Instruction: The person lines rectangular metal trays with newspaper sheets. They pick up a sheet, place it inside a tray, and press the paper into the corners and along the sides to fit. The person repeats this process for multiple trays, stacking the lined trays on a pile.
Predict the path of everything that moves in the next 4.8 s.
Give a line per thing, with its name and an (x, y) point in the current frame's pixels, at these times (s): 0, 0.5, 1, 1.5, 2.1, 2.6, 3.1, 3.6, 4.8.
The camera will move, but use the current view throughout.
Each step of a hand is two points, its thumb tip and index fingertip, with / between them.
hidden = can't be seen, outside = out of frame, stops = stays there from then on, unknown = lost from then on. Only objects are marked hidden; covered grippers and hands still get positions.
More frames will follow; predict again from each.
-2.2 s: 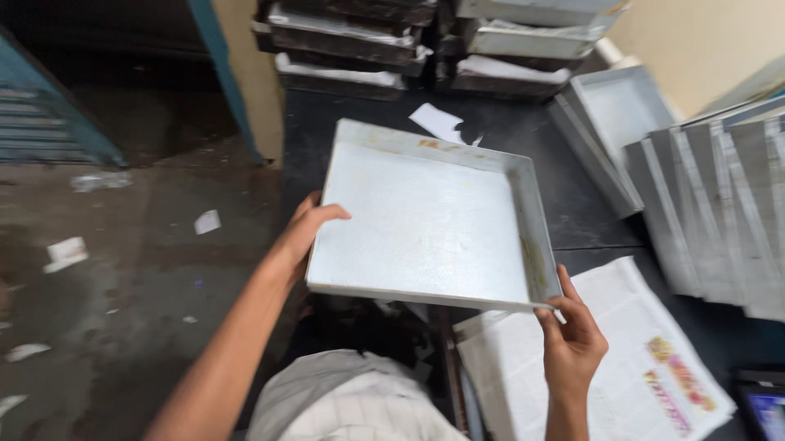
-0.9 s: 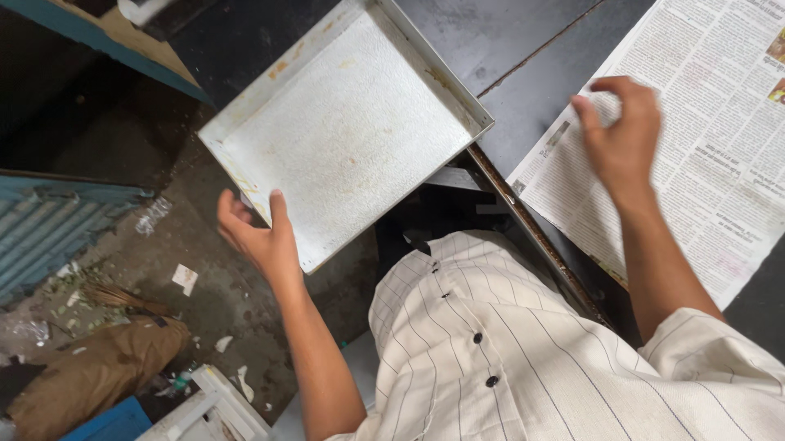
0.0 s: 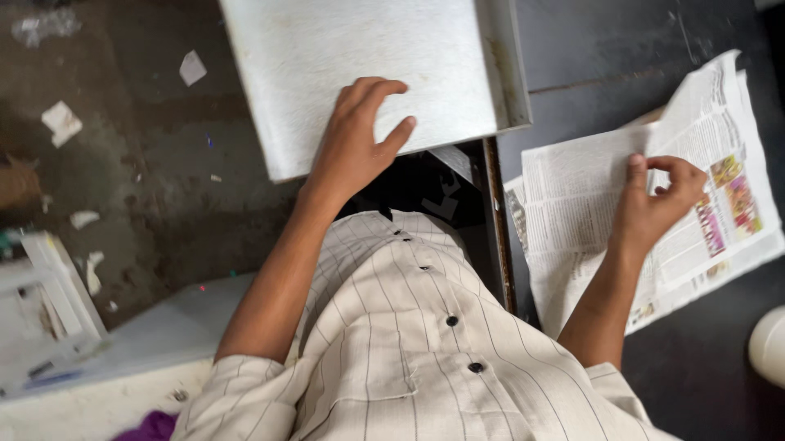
newspaper sheet with pink and yellow photos: (650, 202) (550, 96) (598, 122) (658, 106) (670, 120) (700, 118) (539, 57) (377, 57) (391, 33)
left hand: (413, 123)/(404, 94) (416, 165)/(385, 85) (417, 154)/(406, 111) (413, 125)/(402, 93) (428, 132)/(413, 96) (417, 137)/(410, 107) (401, 178)/(347, 55) (212, 38)/(181, 16) (361, 35)/outside
right hand: (633, 159)/(645, 168) (565, 15)/(587, 35) (553, 76)/(608, 35) (566, 134)/(587, 130) (578, 120)/(609, 105) (619, 117)/(622, 112) (472, 44)/(488, 3) (368, 59)/(372, 43) outside

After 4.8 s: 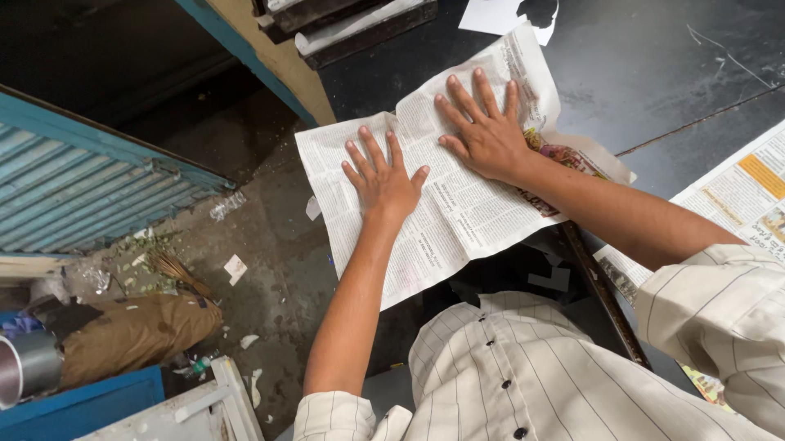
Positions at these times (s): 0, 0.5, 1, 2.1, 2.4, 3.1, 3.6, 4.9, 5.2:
newspaper sheet with pink and yellow photos: (448, 165) (454, 188) (434, 186) (437, 177) (438, 172) (431, 178) (460, 162) (449, 178) (446, 178)
left hand: (426, 170)/(389, 136) (426, 174)/(382, 145) (419, 181)/(369, 141) (413, 178)/(372, 133) (417, 171)/(377, 131) (417, 174)/(385, 133) stops
right hand: (441, 142)/(438, 98) (446, 144)/(460, 106) (392, 258)/(375, 235) (449, 135)/(474, 119) (478, 154)/(488, 143) (440, 192)/(435, 156) (531, 46)/(543, 41) (469, 139)/(483, 103) (536, 200)/(532, 200)

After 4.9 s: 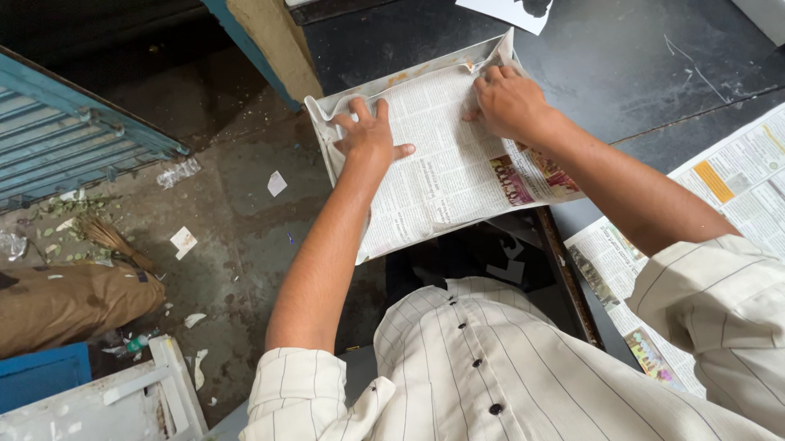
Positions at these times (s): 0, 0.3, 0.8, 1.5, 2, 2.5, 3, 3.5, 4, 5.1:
newspaper sheet with pink and yellow photos: (442, 153) (440, 153) (431, 153) (436, 167) (434, 151) (427, 160) (414, 161) (431, 153) (440, 158) (439, 156)
left hand: (414, 154)/(381, 102) (413, 154)/(378, 102) (407, 162)/(379, 112) (404, 170)/(382, 107) (413, 154)/(378, 102) (407, 156)/(369, 106) (319, 158)/(312, 119) (445, 168)/(416, 117) (434, 168)/(391, 110) (447, 169)/(410, 119)
right hand: (464, 116)/(480, 81) (525, 181)/(521, 180) (365, 228)/(355, 210) (364, 240)/(369, 258) (460, 148)/(489, 136) (428, 152)/(453, 76) (424, 150)/(461, 74) (439, 150)/(473, 65) (471, 183)/(471, 141) (494, 65)/(468, 47)

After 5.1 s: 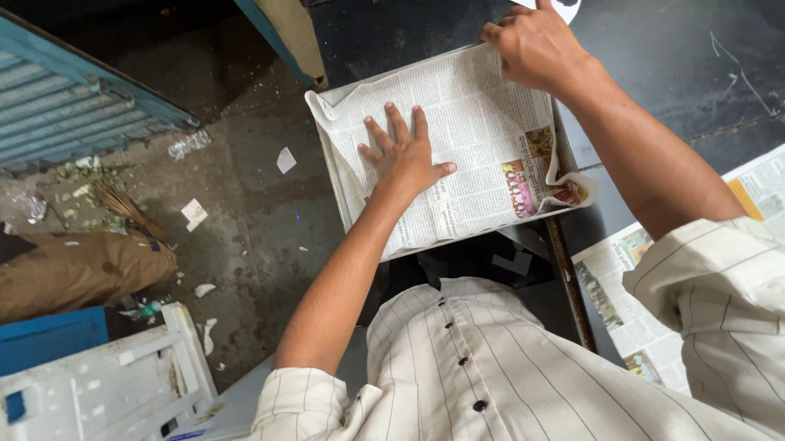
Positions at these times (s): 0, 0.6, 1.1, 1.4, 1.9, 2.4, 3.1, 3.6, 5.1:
newspaper sheet with pink and yellow photos: (448, 153) (441, 160) (438, 151) (439, 150) (458, 152) (444, 164) (449, 161) (468, 148) (486, 173)
left hand: (456, 170)/(420, 111) (451, 172)/(409, 106) (449, 175)/(406, 103) (452, 175)/(407, 105) (432, 163)/(385, 94) (430, 165)/(384, 92) (428, 168)/(387, 90) (443, 153)/(400, 90) (376, 98)/(377, 101)
right hand: (515, 56)/(489, 34) (514, 54)/(509, 29) (445, 142)/(461, 101) (450, 118)/(495, 67) (468, 133)/(515, 78) (451, 210)/(465, 196) (387, 271)/(379, 256) (453, 170)/(461, 155) (416, 286)/(392, 289)

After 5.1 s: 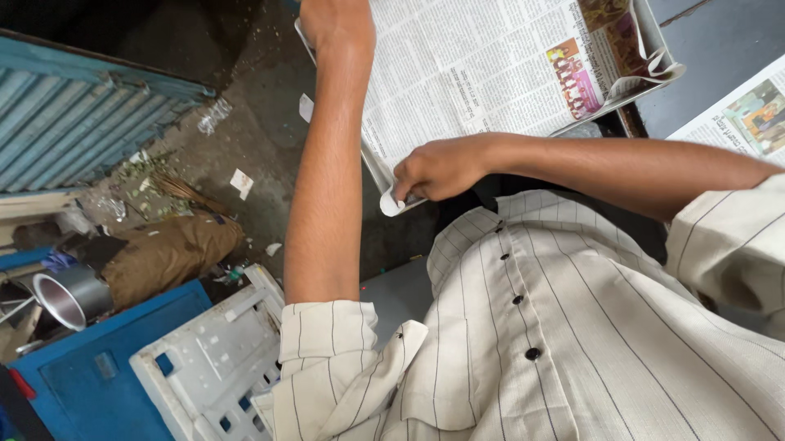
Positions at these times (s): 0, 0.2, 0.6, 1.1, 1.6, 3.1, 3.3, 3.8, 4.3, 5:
newspaper sheet with pink and yellow photos: (481, 59) (478, 62) (468, 48) (474, 27) (455, 40) (470, 34) (464, 34) (453, 34) (471, 32) (483, 34)
right hand: (414, 202)/(393, 209) (398, 205)/(411, 209) (391, 191)/(406, 187) (457, 85)/(466, 92) outside (552, 103)/(607, 86) (548, 103)/(586, 84) outside outside outside

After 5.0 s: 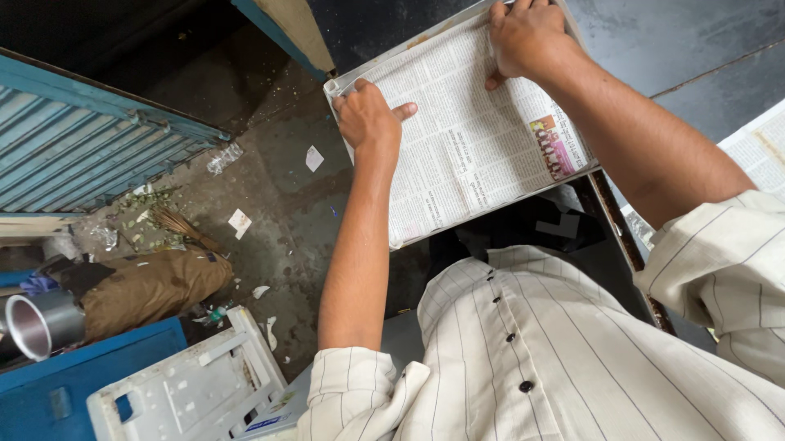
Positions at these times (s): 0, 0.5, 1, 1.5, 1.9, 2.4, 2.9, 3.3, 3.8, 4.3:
rectangular silver metal tray: (464, 120) (464, 120) (464, 120) (464, 120) (463, 103) (463, 101) outside hidden hidden hidden
newspaper sheet with pink and yellow photos: (464, 125) (472, 121) (473, 115) (456, 111) (463, 110) (462, 106) outside hidden hidden hidden
left hand: (412, 111)/(359, 96) (413, 108)/(363, 92) (410, 99)/(373, 102) (415, 96)/(390, 95) (369, 134)/(340, 142) (350, 135)/(337, 158) outside unknown
right hand: (485, 86)/(507, 2) (440, 195)/(434, 179) (412, 250)/(424, 224) (519, 151)/(537, 137) (657, 60)/(656, 55) (685, 85)/(647, 84) outside unknown

